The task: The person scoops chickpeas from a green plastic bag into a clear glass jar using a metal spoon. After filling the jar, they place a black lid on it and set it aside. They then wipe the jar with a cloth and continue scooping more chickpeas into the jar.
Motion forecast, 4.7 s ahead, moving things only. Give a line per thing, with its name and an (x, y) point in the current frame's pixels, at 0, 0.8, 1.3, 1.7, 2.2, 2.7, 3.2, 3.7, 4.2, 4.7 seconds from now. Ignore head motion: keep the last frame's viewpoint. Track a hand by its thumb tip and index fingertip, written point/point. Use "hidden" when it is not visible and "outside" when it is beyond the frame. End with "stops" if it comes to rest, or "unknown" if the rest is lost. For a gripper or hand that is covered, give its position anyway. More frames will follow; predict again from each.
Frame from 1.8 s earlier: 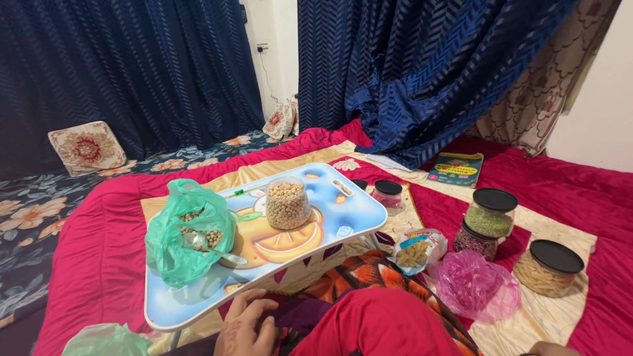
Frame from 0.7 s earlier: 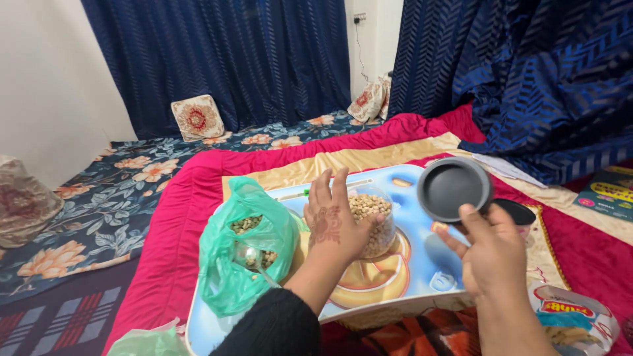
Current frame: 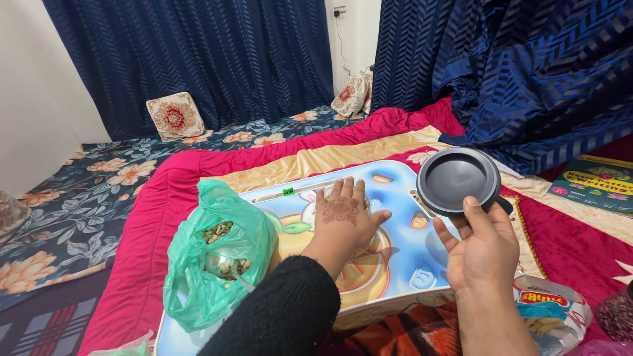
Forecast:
clear jar of chickpeas: (364, 235) (364, 235) (364, 235) (364, 235) (364, 235) (364, 235) (364, 235) (313, 263) (314, 265) (315, 269)
round black lid: (458, 182) (455, 183) (455, 184) (454, 186) (441, 183) (395, 189) (387, 194) (322, 223) stops
left hand: (389, 209)/(360, 180) (368, 205)/(351, 191) (355, 203)/(352, 194) (345, 213)/(359, 208) (362, 220)/(335, 189) (352, 248)/(328, 208) (355, 240)/(335, 207) (287, 220)/(297, 211) (303, 220)/(298, 213) (306, 223)/(300, 218)
right hand: (468, 200)/(473, 194) (468, 201)/(472, 195) (467, 201)/(471, 195) (469, 202)/(471, 196) (449, 201)/(455, 192) (404, 209)/(408, 194) (395, 214)/(400, 196) (348, 246)/(327, 232) (341, 248)/(323, 230) (328, 253)/(328, 233)

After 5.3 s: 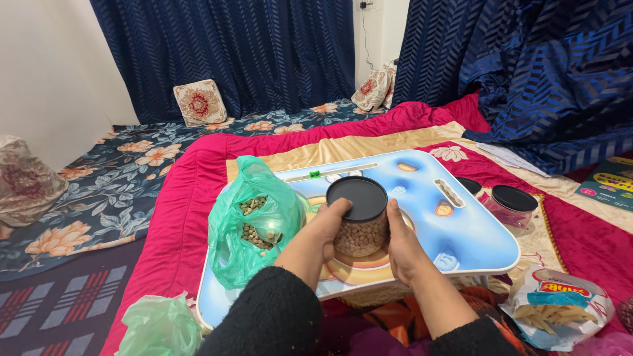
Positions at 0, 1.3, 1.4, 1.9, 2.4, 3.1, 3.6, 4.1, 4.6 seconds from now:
clear jar of chickpeas: (359, 227) (375, 249) (375, 247) (351, 225) (339, 245) (332, 252) (337, 244) (338, 252) (340, 247)
round black lid: (356, 199) (375, 218) (377, 214) (341, 193) (332, 204) (328, 209) (331, 202) (331, 208) (337, 204)
left hand: (353, 201)/(334, 202) (364, 215)/(349, 209) (366, 205)/(338, 208) (337, 209)/(330, 205) (308, 213)/(327, 221) (304, 204)/(327, 220) (311, 213)/(332, 218) (305, 214)/(327, 223) (303, 195)/(336, 210)
right hand: (383, 185)/(369, 188) (390, 214)/(380, 215) (393, 212)/(382, 213) (361, 254)/(371, 190) (346, 268)/(371, 197) (330, 284)/(353, 220) (340, 270)/(364, 212) (345, 275)/(365, 205) (351, 261)/(371, 206)

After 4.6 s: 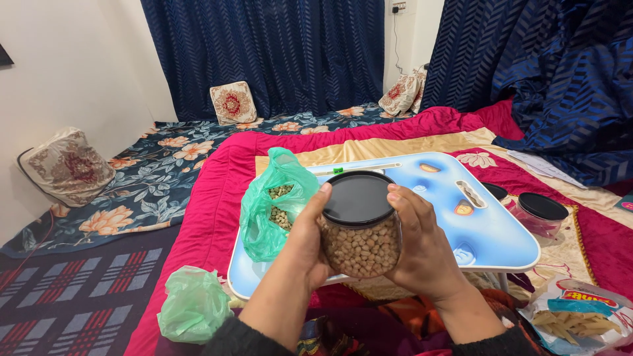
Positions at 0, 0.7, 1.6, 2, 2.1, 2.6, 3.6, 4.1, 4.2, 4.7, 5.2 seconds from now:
clear jar of chickpeas: (360, 237) (373, 238) (394, 229) (417, 214) (438, 212) (582, 220) (627, 270) (624, 278) stops
round black lid: (359, 197) (369, 202) (405, 201) (433, 190) (451, 188) (607, 203) outside outside stops
left hand: (328, 186)/(358, 203) (357, 210)/(361, 217) (399, 243)/(352, 204) (390, 275)/(373, 229) (399, 291)/(388, 251) (444, 278)/(412, 227) (448, 287)/(423, 224) (445, 291)/(422, 224) (443, 294)/(422, 224) (453, 305)/(429, 221) (422, 236)/(430, 222)
right hand: (369, 251)/(391, 199) (417, 196)/(384, 207) (433, 199)/(400, 207) (461, 201)/(438, 203) (476, 201)/(464, 202) (605, 226)/(608, 218) outside (625, 239)/outside (585, 223)/(616, 211) (528, 216)/(555, 218) (514, 208)/(556, 196)

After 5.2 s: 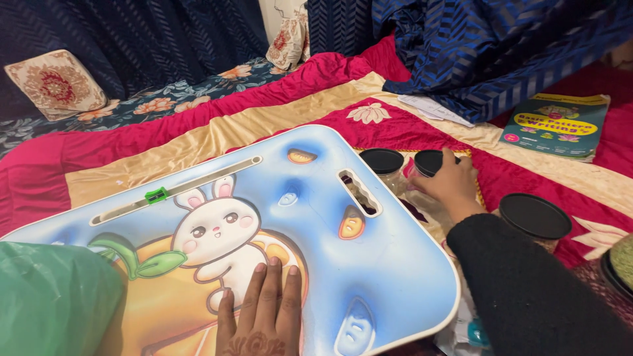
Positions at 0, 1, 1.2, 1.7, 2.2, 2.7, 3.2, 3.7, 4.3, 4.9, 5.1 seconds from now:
empty clear jar: (427, 182) (327, 212) (216, 299) outside (206, 345) (213, 344) outside outside outside outside outside
round black lid: (434, 163) (352, 170) (215, 255) (171, 292) (284, 209) (344, 233) (336, 260) stops
left hand: (283, 298)/(291, 267) (332, 354)/(259, 275) outside/(195, 290) outside/(125, 320) outside/(196, 333) outside outside outside outside outside outside
right hand: (408, 178)/(446, 151) (327, 215)/(354, 152) (214, 299)/(237, 220) (182, 320)/(203, 255) (326, 216)/(332, 206) (330, 250)/(317, 231) outside outside outside unknown

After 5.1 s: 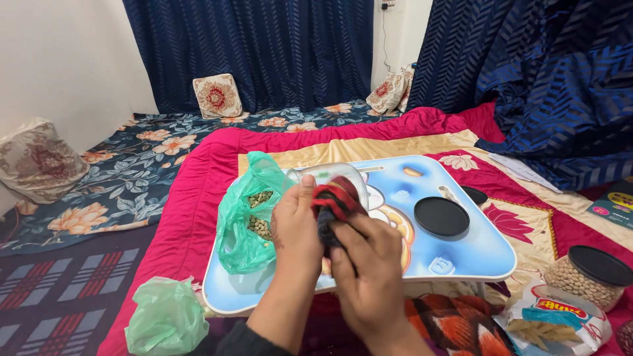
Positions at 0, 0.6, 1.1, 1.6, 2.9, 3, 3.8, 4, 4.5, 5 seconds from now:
empty clear jar: (334, 195) (383, 249) (394, 241) (358, 221) (359, 225) (358, 226) (358, 244) (356, 248) (358, 235) (360, 236)
red and black plaid cloth: (336, 208) (423, 237) (420, 271) (413, 253) (396, 256) (398, 258) (365, 268) (358, 269) (368, 248) (372, 260)
left hand: (311, 176)/(325, 204) (393, 219)/(356, 249) (365, 214)/(347, 254) (370, 214)/(343, 244) (360, 214)/(333, 192) (360, 216)/(332, 193) (354, 218)/(354, 220) (355, 223)/(357, 221) (348, 207)/(350, 218) (345, 212)/(359, 217)
right hand: (338, 251)/(336, 223) (435, 195)/(423, 189) (416, 209)/(382, 213) (400, 200)/(375, 209) (388, 214)/(380, 213) (387, 217)/(380, 216) (352, 262)/(345, 242) (354, 255)/(335, 232) (345, 273)/(345, 243) (366, 258)/(342, 232)

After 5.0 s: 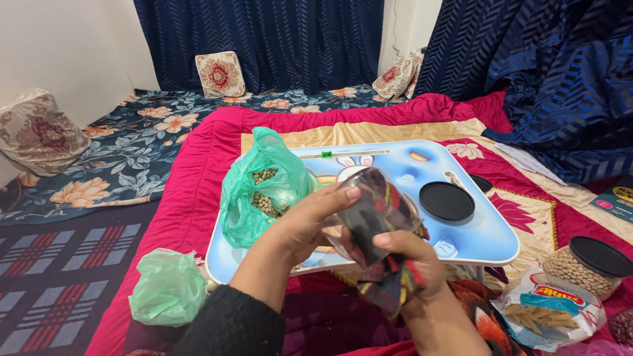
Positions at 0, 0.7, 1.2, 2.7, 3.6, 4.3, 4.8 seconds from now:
empty clear jar: (372, 218) (373, 220) (360, 226) (365, 228) (366, 226) (360, 218) (324, 173)
red and black plaid cloth: (382, 242) (380, 249) (349, 244) (355, 240) (353, 241) (377, 248) (352, 311)
left hand: (358, 192)/(370, 199) (353, 198)/(370, 181) (355, 193)/(350, 211) (360, 198)/(343, 205) (356, 198)/(344, 204) (368, 211)/(341, 183) (284, 164)/(303, 171)
right hand: (377, 240)/(352, 213) (365, 255)/(348, 238) (342, 270)/(340, 274) (333, 266)/(341, 277) (333, 263)/(340, 273) (383, 201)/(373, 225) (316, 286)/(330, 283)

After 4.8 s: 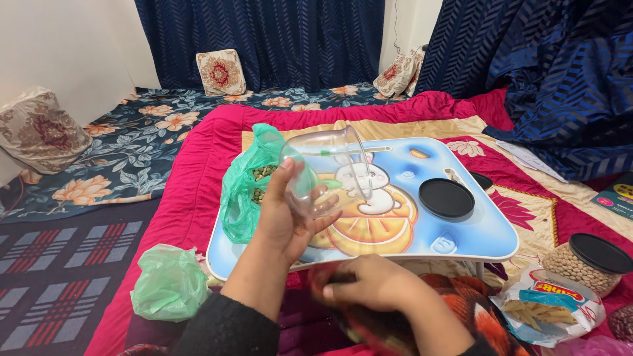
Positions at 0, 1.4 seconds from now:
empty clear jar: (326, 170) (377, 201)
red and black plaid cloth: (354, 307) (339, 331)
left hand: (287, 160)/(305, 168) (276, 227)/(282, 209)
right hand: (318, 282)/(332, 279) (337, 238)/(334, 231)

